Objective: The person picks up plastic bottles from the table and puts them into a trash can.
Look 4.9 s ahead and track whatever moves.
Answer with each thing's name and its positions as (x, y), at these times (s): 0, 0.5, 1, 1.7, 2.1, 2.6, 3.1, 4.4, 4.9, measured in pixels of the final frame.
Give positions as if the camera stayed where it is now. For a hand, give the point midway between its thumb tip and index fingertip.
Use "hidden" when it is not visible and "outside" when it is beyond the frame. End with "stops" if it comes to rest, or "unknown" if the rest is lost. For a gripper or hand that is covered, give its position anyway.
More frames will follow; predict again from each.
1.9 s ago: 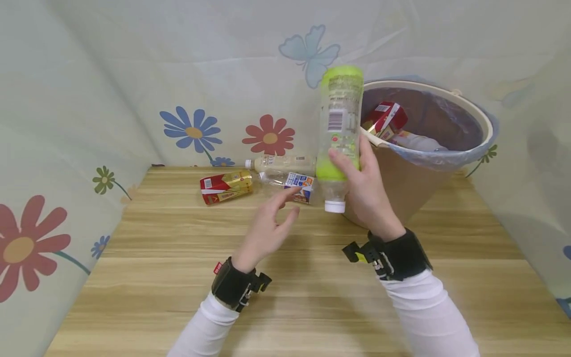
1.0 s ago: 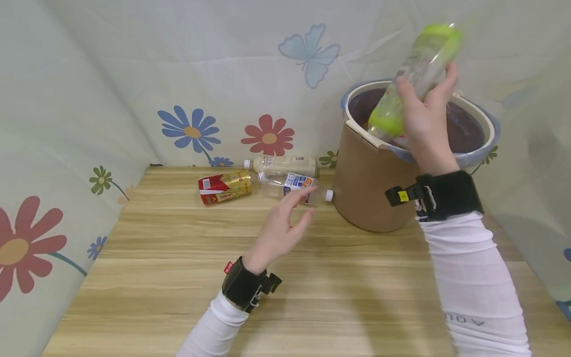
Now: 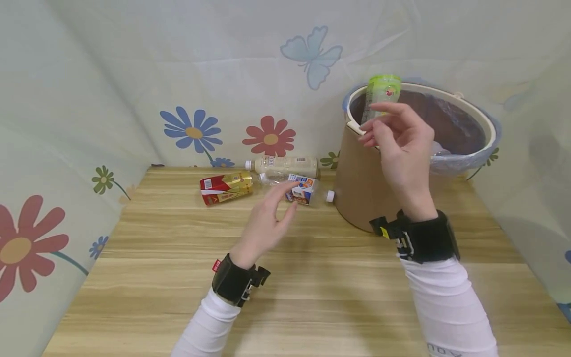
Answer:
red and gold label bottle: (229, 186) (229, 186) (229, 186) (231, 186) (231, 186) (233, 192) (233, 201) (240, 191) (276, 187)
left hand: (301, 193) (282, 190) (264, 190) (237, 186) (233, 188) (232, 193) (235, 202) (247, 190) (278, 183)
right hand: (374, 117) (327, 181) (307, 198) (299, 203) (300, 203) (300, 202) (299, 202) (300, 202) (307, 194)

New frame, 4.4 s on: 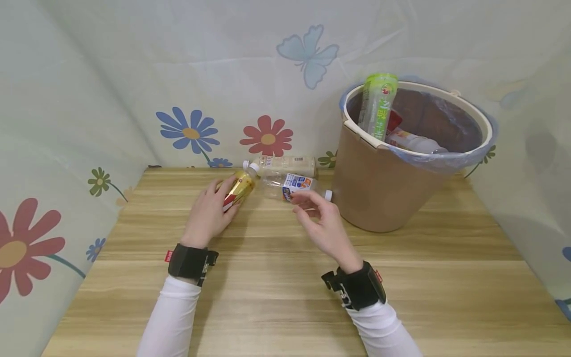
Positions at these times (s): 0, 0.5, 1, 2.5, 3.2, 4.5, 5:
red and gold label bottle: (237, 191) (273, 188) (291, 192) (303, 195) (337, 127) (405, 124) (399, 129)
left hand: (244, 190) (276, 184) (290, 187) (289, 193) (313, 191) (316, 195) (296, 188)
right hand: (297, 202) (305, 193) (310, 183) (311, 185) (347, 120) (415, 95) (370, 143)

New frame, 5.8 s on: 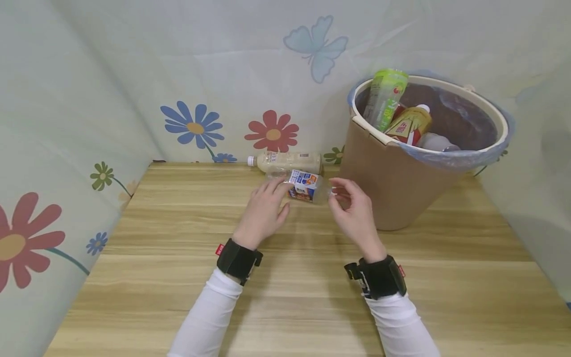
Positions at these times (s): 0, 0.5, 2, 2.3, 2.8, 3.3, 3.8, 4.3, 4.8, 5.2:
clear bottle with blue and white label: (300, 185) (300, 185) (293, 185) (295, 191) (299, 205) (294, 204) (295, 205) (298, 207) (305, 208) (311, 198)
left hand: (295, 194) (288, 196) (266, 192) (268, 193) (271, 196) (272, 196) (273, 197) (275, 198) (278, 197) (281, 195)
right hand: (333, 188) (318, 190) (300, 186) (304, 196) (305, 214) (296, 194) (293, 202) (296, 204) (304, 199) (312, 185)

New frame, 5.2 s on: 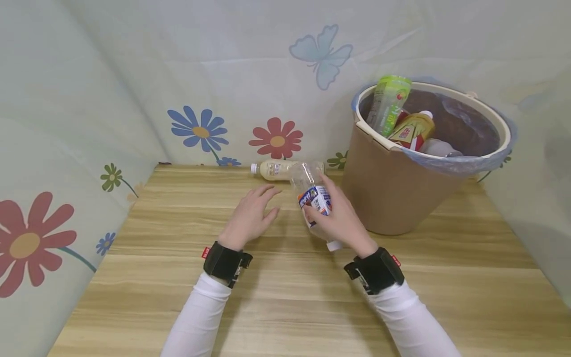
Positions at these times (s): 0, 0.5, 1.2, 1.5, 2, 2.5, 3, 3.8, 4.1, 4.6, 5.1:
clear bottle with blue and white label: (315, 201) (319, 169) (400, 84) (459, 75) (461, 112) (458, 113) (460, 124) stops
left hand: (284, 198) (297, 192) (334, 190) (339, 195) (334, 197) (330, 197) (316, 195) (287, 190) (282, 192) (276, 192) (274, 191)
right hand: (315, 189) (322, 154) (410, 69) (478, 51) (489, 70) (457, 92) (397, 121) (327, 189) (318, 194) (301, 184) (295, 177)

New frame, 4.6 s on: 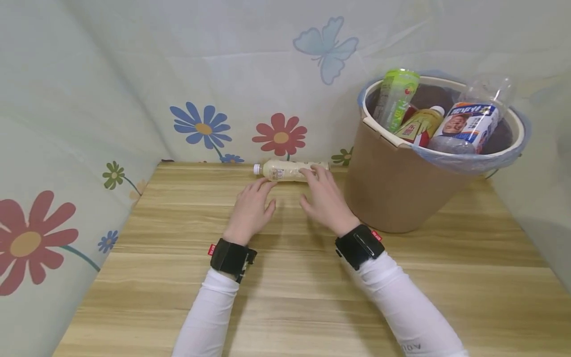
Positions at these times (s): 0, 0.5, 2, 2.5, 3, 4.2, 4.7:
cream-colored plastic bottle: (291, 171) (290, 169) (290, 184) (298, 193) (300, 186) (297, 198) (302, 199)
left hand: (280, 190) (278, 189) (280, 189) (278, 189) (280, 170) (293, 172) (291, 170)
right hand: (306, 182) (299, 175) (304, 192) (309, 202) (313, 196) (307, 199) (314, 193)

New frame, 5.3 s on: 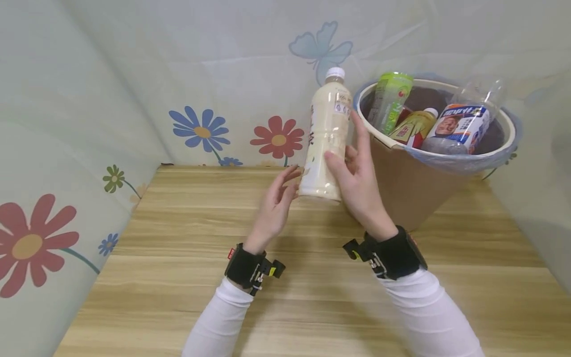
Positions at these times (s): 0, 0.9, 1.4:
cream-colored plastic bottle: (327, 138) (428, 97) (410, 103)
left hand: (300, 174) (315, 181) (313, 182)
right hand: (342, 134) (434, 70) (396, 107)

